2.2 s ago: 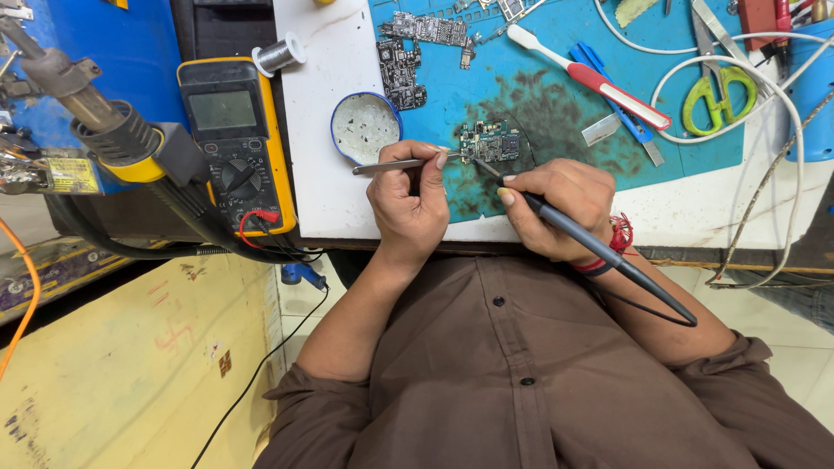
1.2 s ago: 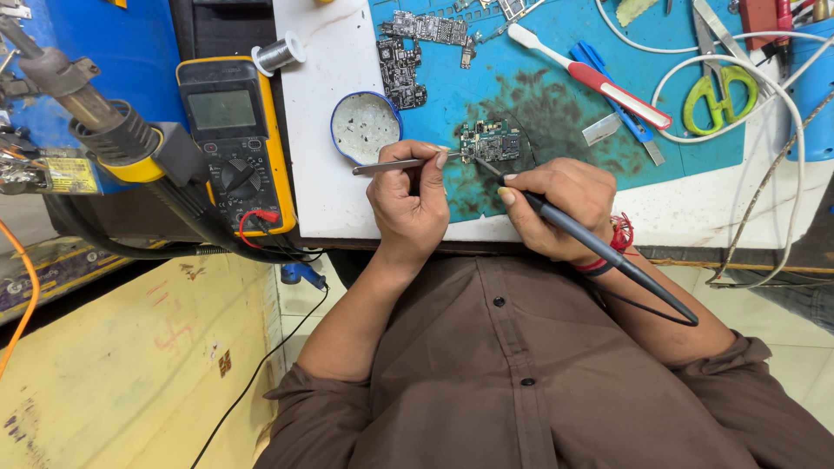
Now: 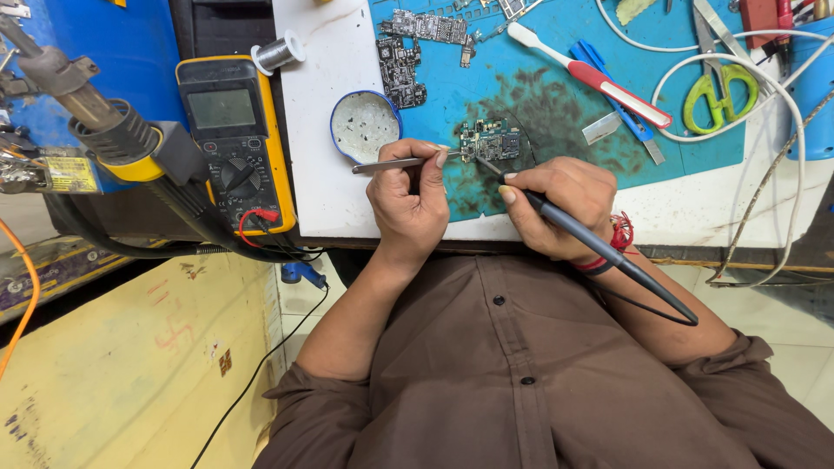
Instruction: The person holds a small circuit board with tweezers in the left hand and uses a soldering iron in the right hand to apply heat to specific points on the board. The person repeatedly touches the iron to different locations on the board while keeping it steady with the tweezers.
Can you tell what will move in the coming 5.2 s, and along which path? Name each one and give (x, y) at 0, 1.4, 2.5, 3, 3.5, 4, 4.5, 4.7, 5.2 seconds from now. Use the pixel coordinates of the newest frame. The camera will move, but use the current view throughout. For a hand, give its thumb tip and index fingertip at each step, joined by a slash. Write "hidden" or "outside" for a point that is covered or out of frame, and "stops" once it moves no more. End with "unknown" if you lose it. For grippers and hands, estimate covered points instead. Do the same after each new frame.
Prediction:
dark-handled soldering iron: (584, 233) (582, 235) (538, 203) (566, 231) (582, 246) stops
small green circuit board: (490, 142) (490, 142) (487, 153) (489, 162) stops
right hand: (505, 185)/(514, 180) (504, 185)/(513, 181) (500, 174)/(519, 136) (512, 195)/(530, 175) (512, 201)/(520, 198) (508, 193)/(513, 192) stops

